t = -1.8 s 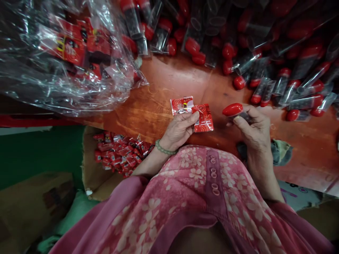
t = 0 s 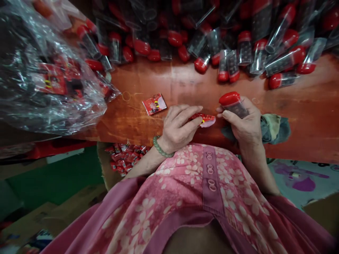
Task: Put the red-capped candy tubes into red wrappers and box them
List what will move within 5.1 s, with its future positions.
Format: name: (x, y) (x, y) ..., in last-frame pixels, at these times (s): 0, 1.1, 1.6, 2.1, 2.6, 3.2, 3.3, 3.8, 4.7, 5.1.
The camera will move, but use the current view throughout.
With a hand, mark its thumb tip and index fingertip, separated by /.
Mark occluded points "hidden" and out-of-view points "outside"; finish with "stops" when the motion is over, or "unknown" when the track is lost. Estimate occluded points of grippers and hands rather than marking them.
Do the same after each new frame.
clear candy tube with red cap: (234, 104) (211, 115) (207, 111) (210, 107) (211, 106) (204, 104) (205, 100) (208, 104) (216, 108) (215, 115)
red printed wrapper sleeve: (204, 120) (191, 118) (187, 114) (189, 111) (190, 109) (190, 121) (190, 118) (191, 117) (191, 120) (192, 124)
left hand: (199, 124)/(202, 121) (188, 127)/(192, 119) (186, 122)/(191, 114) (187, 114)/(191, 114) (186, 108)/(191, 112) (195, 113)/(189, 116) (196, 111)/(190, 115) (190, 109)/(191, 109) (194, 117)/(194, 122) (192, 119)/(194, 117)
right hand: (221, 113)/(225, 104) (199, 121)/(204, 112) (195, 118)/(201, 110) (199, 113)/(204, 107) (199, 112)/(205, 106) (193, 114)/(198, 106) (193, 112)/(199, 103) (196, 112)/(201, 105) (208, 113)/(210, 112) (206, 118)/(207, 119)

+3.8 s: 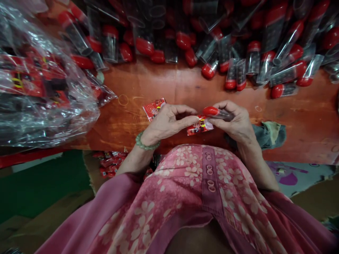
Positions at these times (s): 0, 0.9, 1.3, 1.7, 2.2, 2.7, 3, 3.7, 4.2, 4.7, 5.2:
clear candy tube with red cap: (218, 114) (229, 119) (226, 125) (225, 124) (216, 134) (216, 125) (213, 122) (212, 114) (207, 106) (207, 100) (203, 96)
red printed wrapper sleeve: (200, 126) (201, 130) (200, 133) (199, 132) (201, 136) (197, 132) (196, 130) (200, 112) (195, 100) (196, 93) (188, 84)
left hand: (202, 119)/(199, 117) (205, 127)/(203, 131) (202, 129)/(202, 125) (200, 128)/(199, 122) (198, 131)/(199, 128) (205, 130)/(201, 133) (207, 132)/(202, 132) (196, 119)/(197, 116) (205, 104)/(201, 112) (208, 96)/(206, 102) (203, 86)/(200, 93)
right hand: (206, 121)/(210, 113) (221, 124)/(221, 122) (217, 128)/(217, 128) (215, 130)/(214, 127) (210, 139)/(207, 137) (207, 130)/(203, 127) (202, 125)/(202, 125) (214, 103)/(211, 111) (212, 94)/(210, 104) (213, 92)/(208, 98) (203, 102)/(201, 95)

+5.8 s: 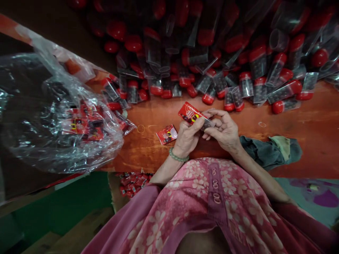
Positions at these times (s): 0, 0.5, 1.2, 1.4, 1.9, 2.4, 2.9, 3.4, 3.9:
clear candy tube with red cap: (202, 121) (199, 124) (193, 133) (172, 150) hidden hidden hidden hidden hidden
red printed wrapper sleeve: (192, 116) (195, 123) (192, 133) (170, 150) hidden hidden hidden hidden hidden
clear candy tube with red cap: (210, 95) (210, 95) (210, 95) (210, 95) (210, 95) (209, 94) (207, 94) (189, 125) (184, 135)
left hand: (206, 118)/(210, 121) (202, 123)/(203, 131) (201, 137)/(206, 138) (179, 154)/(181, 148) (144, 166)/(131, 158) (173, 140)/(175, 130) (171, 140)/(175, 136) (172, 142)/(174, 139) (171, 141)/(173, 143)
right hand: (203, 130)/(207, 114) (205, 133)/(206, 121) (198, 146)/(205, 133) (188, 159)/(188, 146) (205, 120)/(203, 114) (211, 103)/(203, 92) (211, 97)/(204, 92) (188, 129)/(186, 126) (181, 140)/(179, 135)

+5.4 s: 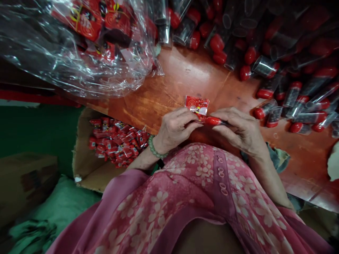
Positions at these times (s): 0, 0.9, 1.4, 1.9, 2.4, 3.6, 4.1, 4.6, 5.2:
red printed wrapper sleeve: (199, 120) (199, 122) (203, 117) (206, 114) (209, 114) (212, 118) (232, 118) (249, 154) (285, 203)
clear candy tube with red cap: (218, 122) (213, 123) (219, 122) (220, 118) (219, 120) (225, 114) (243, 111) (247, 129) (258, 145)
left hand: (203, 123)/(198, 123) (206, 127)/(203, 129) (210, 127)/(210, 115) (208, 121)/(206, 108) (211, 125)/(209, 108) (208, 123)/(203, 127) (216, 117)/(213, 122) (226, 132)/(221, 129) (237, 153)/(224, 151)
right hand: (213, 128)/(205, 120) (207, 130)/(202, 128) (208, 120)/(210, 125) (217, 111)/(216, 117) (207, 121)/(207, 124) (225, 115)/(216, 106) (241, 115)/(231, 109) (227, 129)/(235, 121) (235, 138)/(242, 132)

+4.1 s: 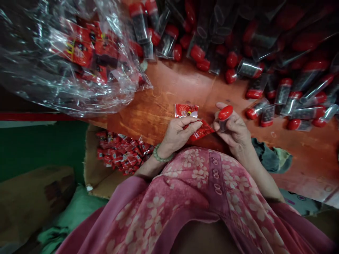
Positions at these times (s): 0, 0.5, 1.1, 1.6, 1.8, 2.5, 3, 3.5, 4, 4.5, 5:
red printed wrapper sleeve: (201, 131) (208, 144) (218, 156) (229, 161) (228, 157) (212, 156) (214, 155) (210, 151) (207, 142) (210, 140) (208, 131)
clear candy tube with red cap: (225, 118) (227, 130) (238, 140) (248, 150) (254, 147) (235, 157) (234, 154) (225, 152) (220, 144) (223, 138) (222, 132)
left hand: (203, 123)/(203, 127) (215, 137)/(212, 134) (227, 158)/(216, 155) (236, 162)/(224, 156) (234, 159)/(221, 152) (221, 159)/(215, 155) (218, 157)/(213, 153) (214, 151)/(212, 152) (216, 145)/(213, 145) (218, 137)/(213, 138) (218, 136)/(213, 134)
right hand: (226, 121)/(219, 114) (214, 135)/(224, 126) (224, 143)/(232, 136) (236, 158)/(238, 145) (241, 153)/(244, 144) (226, 163)/(219, 152) (225, 162)/(217, 154) (218, 158)/(214, 156) (212, 151)/(218, 146) (228, 139)/(224, 134) (228, 135)/(223, 130)

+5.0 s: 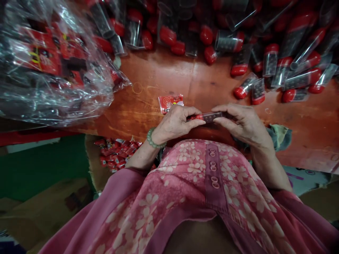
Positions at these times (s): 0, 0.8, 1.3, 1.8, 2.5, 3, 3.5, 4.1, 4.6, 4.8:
red printed wrapper sleeve: (195, 119) (184, 84) (177, 86) (182, 90) (195, 103) (175, 116) hidden hidden hidden hidden
clear candy tube with red cap: (209, 117) (202, 99) (198, 98) (193, 97) (197, 105) (177, 117) hidden hidden hidden hidden
left hand: (206, 122)/(202, 122) (198, 95)/(201, 101) (192, 89)/(199, 88) (192, 86)/(200, 85) (209, 107)/(221, 106) (188, 123)/(198, 125) unknown
right hand: (215, 119)/(210, 115) (207, 103)/(210, 100) (198, 105)/(199, 104) (197, 105)/(199, 100) (200, 118)/(202, 119) (183, 133)/(189, 132) (180, 115)/(176, 105) (180, 114)/(177, 110) (246, 96)/(236, 85) (237, 91)/(231, 82)

